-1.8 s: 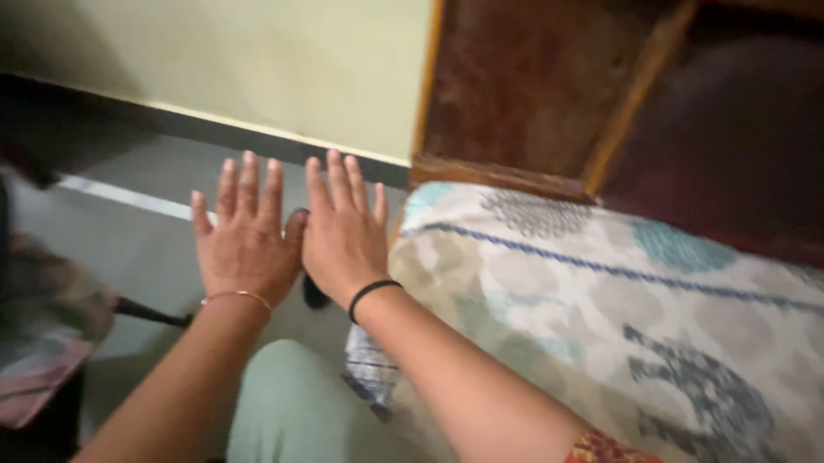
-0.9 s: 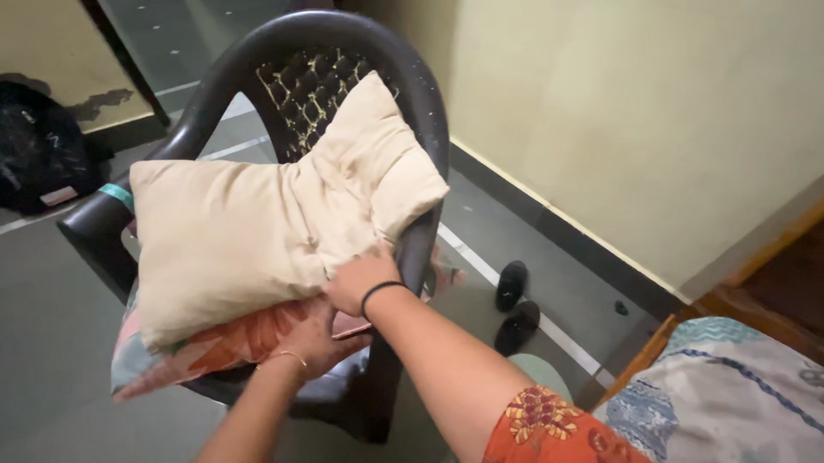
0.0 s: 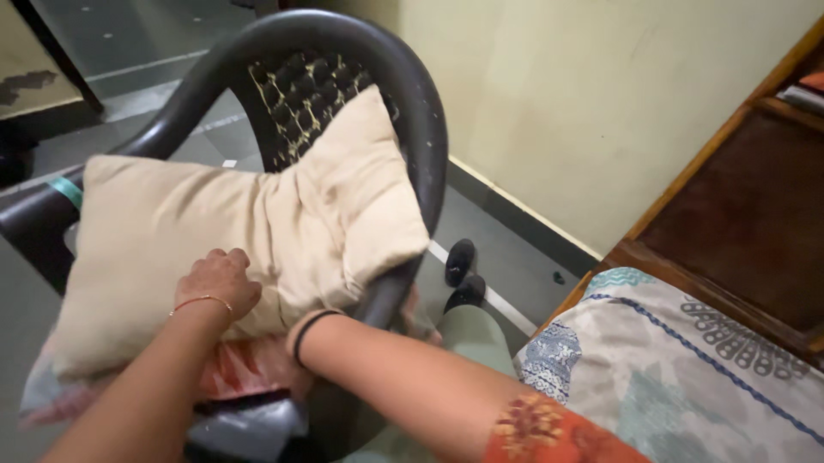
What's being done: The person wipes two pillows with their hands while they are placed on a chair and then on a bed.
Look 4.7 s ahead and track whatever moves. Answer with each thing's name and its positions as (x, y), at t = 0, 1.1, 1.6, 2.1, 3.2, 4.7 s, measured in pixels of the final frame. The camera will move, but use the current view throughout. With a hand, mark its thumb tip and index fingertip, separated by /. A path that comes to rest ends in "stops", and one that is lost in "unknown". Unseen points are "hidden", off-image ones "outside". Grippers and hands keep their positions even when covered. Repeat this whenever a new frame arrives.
beige pillow: (245, 244) (264, 256) (210, 304) (194, 306) stops
dark plastic armchair: (264, 251) (279, 267) stops
left hand: (254, 285)/(244, 263) (161, 269)/(62, 307) (101, 360)/(29, 420) (187, 296)/(169, 267) (135, 283)/(94, 274) (218, 336)/(184, 308)
right hand: (288, 377)/(283, 347) (309, 270)/(309, 263) (296, 281)/(286, 268) (212, 291)/(201, 260) (207, 315)/(197, 273) (207, 312)/(195, 270)

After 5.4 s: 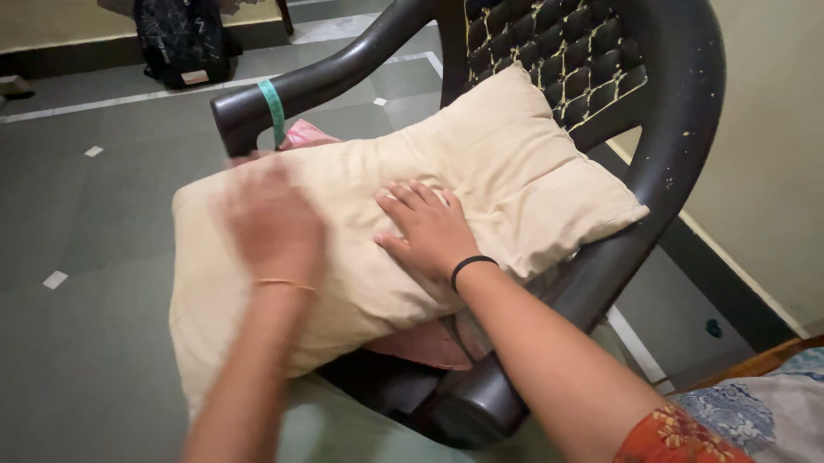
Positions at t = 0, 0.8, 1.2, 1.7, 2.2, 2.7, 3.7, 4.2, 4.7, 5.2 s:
beige pillow: (380, 231) (378, 236) (296, 272) stops
left hand: (292, 194)/(282, 170) (232, 234)/(183, 257) (152, 246)/(124, 287) (254, 249)/(249, 217) (318, 264)/(282, 225) (250, 223)/(263, 218) (422, 207)/(396, 166) (219, 257)/(171, 241) (397, 254)/(342, 205) (433, 288)/(438, 289)
right hand: (382, 241)/(383, 199) (377, 239)/(380, 199) (350, 243)/(352, 192) (284, 328)/(280, 287) (441, 238)/(456, 193) (284, 275)/(273, 242) (435, 194)/(439, 170) (433, 199)/(437, 174) (434, 201)/(443, 172) (446, 230)/(447, 194)

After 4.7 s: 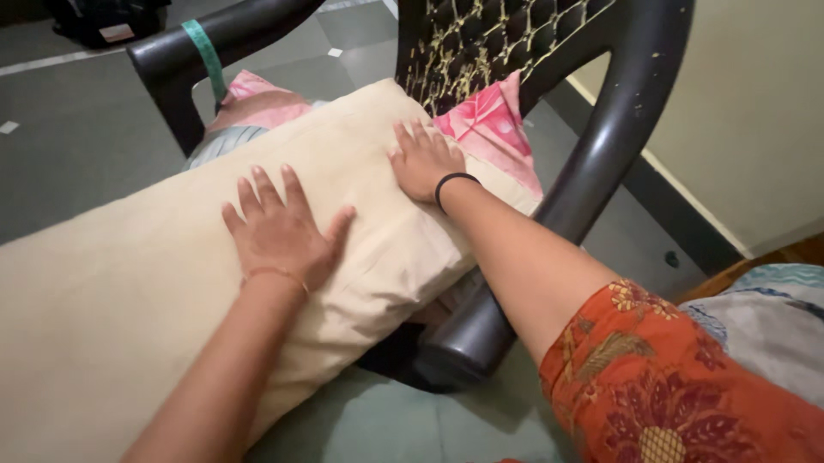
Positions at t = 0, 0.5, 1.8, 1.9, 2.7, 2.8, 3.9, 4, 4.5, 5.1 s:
left hand: (353, 212)/(288, 164) (391, 244)/(399, 245) (400, 131)/(348, 95) (442, 151)/(406, 107) (450, 155)/(445, 126) (427, 139)/(417, 113) (377, 188)/(360, 136) (335, 175)/(307, 131) (366, 195)/(313, 145) (288, 223)/(233, 183)
right hand: (391, 153)/(399, 121) (407, 184)/(406, 145) (450, 105)/(455, 123) (456, 99)/(462, 132) (466, 97)/(470, 135) (459, 107)/(465, 142) (441, 154)/(459, 146) (440, 153)/(458, 144) (391, 195)/(383, 141) (382, 205)/(358, 162)

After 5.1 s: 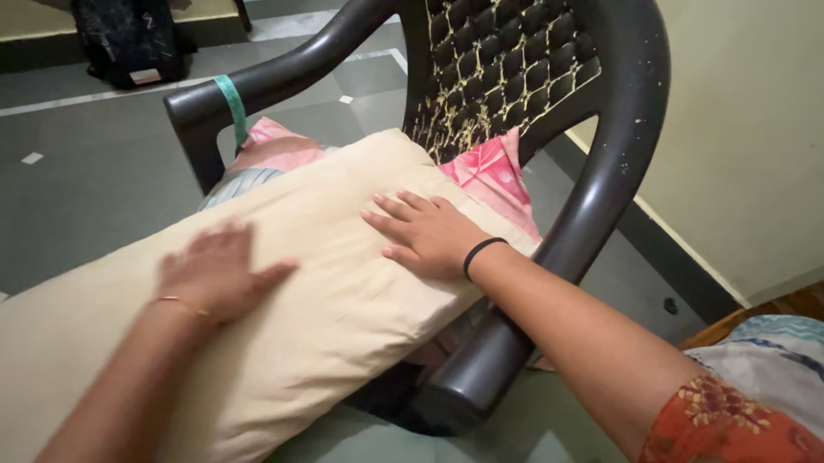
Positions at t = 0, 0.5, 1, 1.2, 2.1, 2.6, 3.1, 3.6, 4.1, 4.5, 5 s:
left hand: (295, 268)/(246, 227) (289, 256)/(222, 224) (327, 325)/(301, 253) (189, 306)/(147, 270) (261, 289)/(202, 261) (213, 258)/(161, 255) (241, 253)/(189, 241) (182, 284)/(140, 281) (173, 317)/(121, 309) (223, 352)/(157, 326) (117, 385)/(44, 385)
right hand: (385, 254)/(364, 212) (363, 259)/(372, 200) (361, 264)/(364, 204) (361, 262)/(352, 208) (364, 257)/(354, 210) (361, 254)/(355, 207) (367, 251)/(358, 206) (349, 262)/(333, 213) (234, 306)/(219, 271) (238, 304)/(224, 268) (239, 305)/(229, 268)

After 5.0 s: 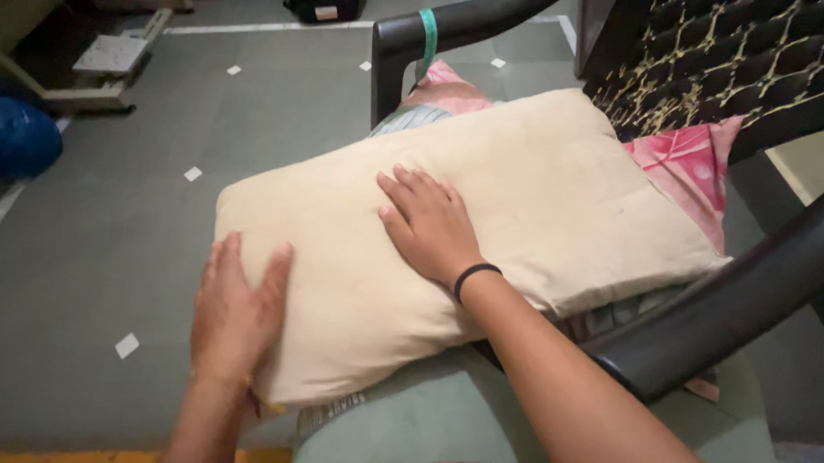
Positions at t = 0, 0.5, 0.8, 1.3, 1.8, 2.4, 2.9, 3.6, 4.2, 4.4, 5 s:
left hand: (288, 246)/(234, 230) (429, 238)/(411, 188) (454, 250)/(444, 202) (455, 196)/(424, 162) (582, 214)/(553, 168) (506, 160)/(454, 119) (527, 210)/(544, 173) (480, 153)/(444, 121) (505, 166)/(469, 122) (465, 141)/(411, 128) (419, 128)/(373, 134)
right hand: (386, 214)/(382, 178) (417, 230)/(412, 186) (478, 226)/(509, 196) (401, 247)/(413, 182) (548, 263)/(562, 217) (564, 204)/(582, 157) (538, 216)/(566, 163) (493, 169)/(491, 139) (529, 144)/(535, 113) (483, 175)/(484, 137) (539, 151)/(587, 135)

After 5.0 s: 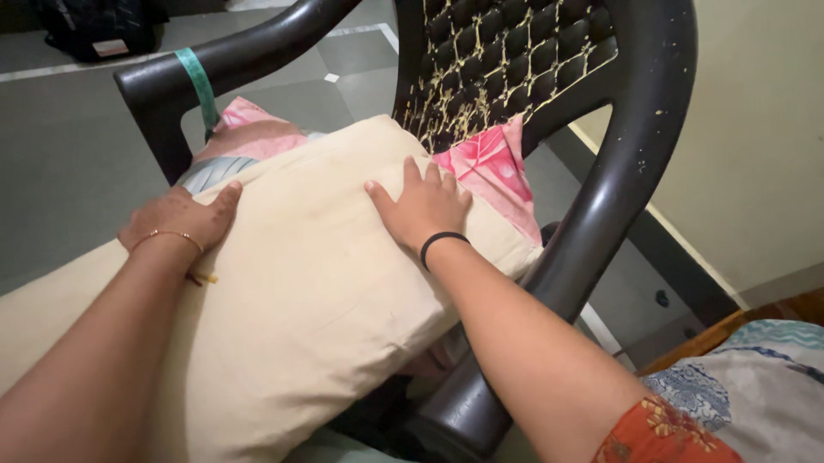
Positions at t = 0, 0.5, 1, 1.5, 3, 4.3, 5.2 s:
beige pillow: (251, 302) (246, 303) (250, 298) (263, 289) (206, 233) (149, 298) (266, 357)
left hand: (237, 186)/(188, 201) (219, 179)/(205, 202) (235, 192)/(234, 216) (251, 188)/(226, 211) (120, 130)/outside (71, 355)/outside (260, 335)/(220, 279)
right hand: (369, 186)/(413, 157) (288, 248)/(282, 196) (369, 155)/(394, 132) (322, 133)/(334, 139) (410, 150)/(413, 81) (424, 215)/(433, 169) (351, 298)/(379, 249)

